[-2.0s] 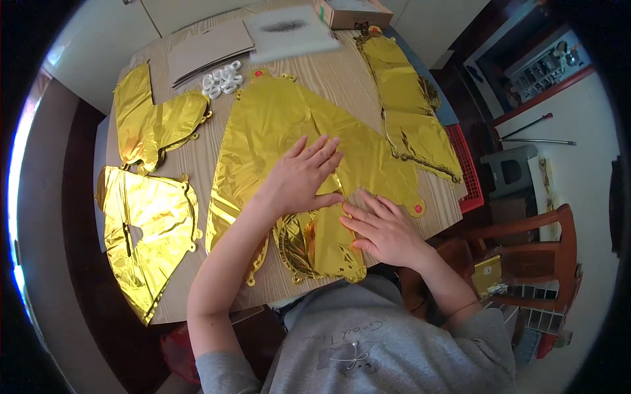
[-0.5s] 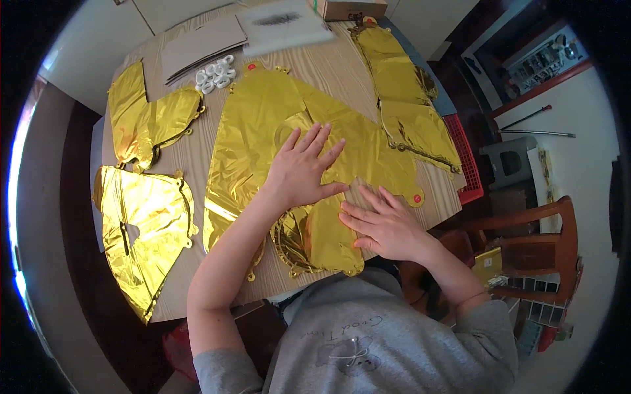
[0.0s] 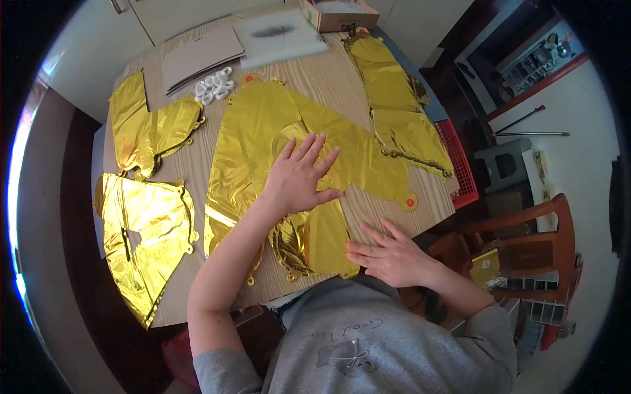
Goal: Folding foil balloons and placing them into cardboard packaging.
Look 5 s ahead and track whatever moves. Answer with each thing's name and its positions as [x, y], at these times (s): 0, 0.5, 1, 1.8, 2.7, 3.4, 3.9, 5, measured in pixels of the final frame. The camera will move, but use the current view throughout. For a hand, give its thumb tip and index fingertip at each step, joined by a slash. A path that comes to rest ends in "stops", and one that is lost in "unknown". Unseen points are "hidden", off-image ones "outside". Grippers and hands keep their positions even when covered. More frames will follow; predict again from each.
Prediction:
right hand: [367, 274]/[348, 254] [373, 270]/[353, 254] [373, 257]/[357, 249] [346, 189]/[339, 174] [343, 197]/[336, 182] [360, 161]/[371, 139] [372, 172]/[382, 156] [396, 176]/[406, 149]

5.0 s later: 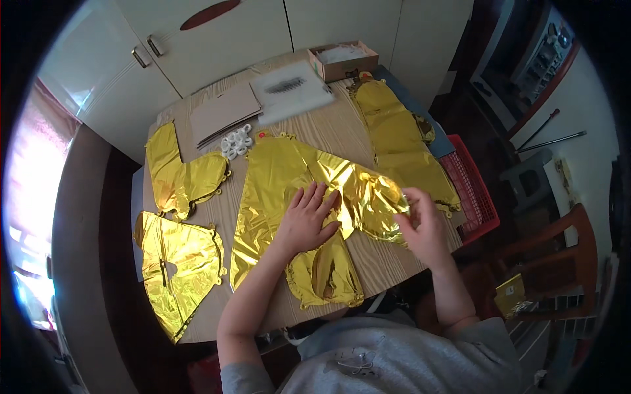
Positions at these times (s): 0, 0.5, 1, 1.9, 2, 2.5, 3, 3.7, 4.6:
gold foil letter balloon: [308, 205] [294, 215] stops
left hand: [336, 222]/[334, 190] [308, 190]/[300, 168] [311, 175]/[301, 153] [305, 180]/[299, 161] [305, 180]/[300, 162] [306, 180]/[299, 159] [307, 159]/[297, 159] [304, 154]/[294, 153] [311, 195]/[310, 169]
right hand: [394, 218]/[401, 192] [319, 264]/[305, 248] [303, 273]/[292, 255] [333, 219]/[325, 196] [333, 221]/[325, 197] [333, 227]/[326, 197] stops

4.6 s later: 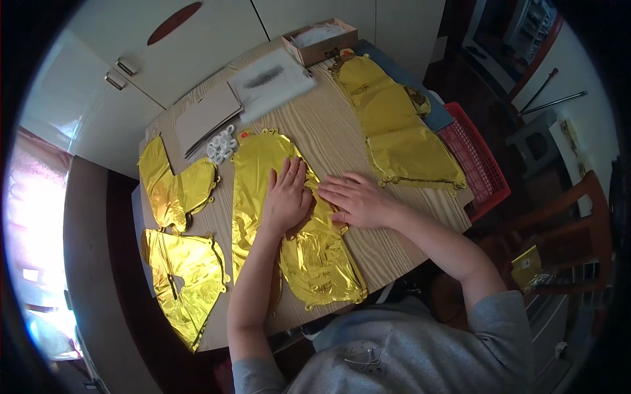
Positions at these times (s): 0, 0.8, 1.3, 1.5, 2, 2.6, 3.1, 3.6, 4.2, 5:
left hand: [305, 189]/[300, 162] [310, 186]/[299, 161] [312, 173]/[295, 142] [315, 183]/[290, 138] unknown
right hand: [331, 219]/[321, 189] [332, 221]/[322, 192] [333, 222]/[323, 195] [337, 224]/[324, 200] [357, 236]/[342, 223] [327, 196]/[320, 181] [337, 216]/[323, 185] [348, 231]/[339, 214] [346, 231]/[337, 216] [349, 235]/[342, 224]

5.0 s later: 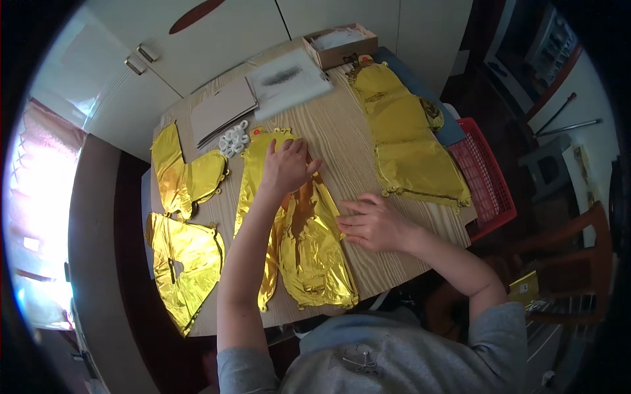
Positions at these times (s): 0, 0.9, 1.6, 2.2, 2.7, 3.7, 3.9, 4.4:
gold foil letter balloon: [293, 215] [290, 213] [305, 208] [310, 208] stops
left hand: [319, 160]/[303, 147] [275, 242]/[262, 215] [295, 237]/[285, 209] [300, 235]/[295, 204] stops
right hand: [348, 240]/[343, 228] [321, 206]/[318, 173] [331, 208]/[331, 170] unknown

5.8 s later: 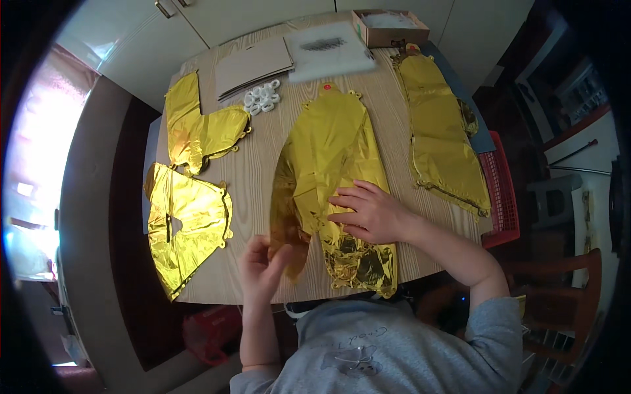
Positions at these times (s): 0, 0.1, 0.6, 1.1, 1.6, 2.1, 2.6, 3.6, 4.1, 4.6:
gold foil letter balloon: [333, 187] [335, 187] [336, 186] [345, 188] stops
left hand: [286, 247]/[280, 245] [308, 245]/[300, 244] [315, 238]/[307, 230] [339, 246]/[330, 246] [366, 236]/[352, 233] [327, 189]/[319, 153] [323, 193]/[314, 147] [320, 182]/[313, 140] [321, 192]/[314, 141] [318, 175]/[305, 128]
right hand: [347, 229]/[334, 218] [346, 230]/[334, 218] [332, 212]/[321, 192] [326, 196]/[313, 177] [340, 186]/[344, 173] [351, 184]/[354, 179] [350, 189]/[351, 187] [358, 188]/[353, 189] stops

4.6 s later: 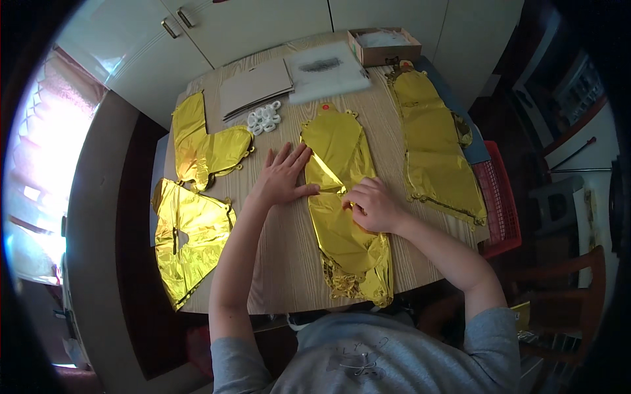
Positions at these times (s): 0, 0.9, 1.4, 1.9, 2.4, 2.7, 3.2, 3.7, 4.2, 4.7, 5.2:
right hand: [355, 207]/[350, 205] [328, 244]/[316, 218] [331, 251]/[314, 240] [330, 253]/[314, 245] [340, 244]/[325, 223] [341, 243]/[326, 224] [341, 243]/[325, 225] [342, 242]/[325, 225] [327, 244]/[311, 220] [339, 261]/[320, 252] [339, 264]/[318, 253]

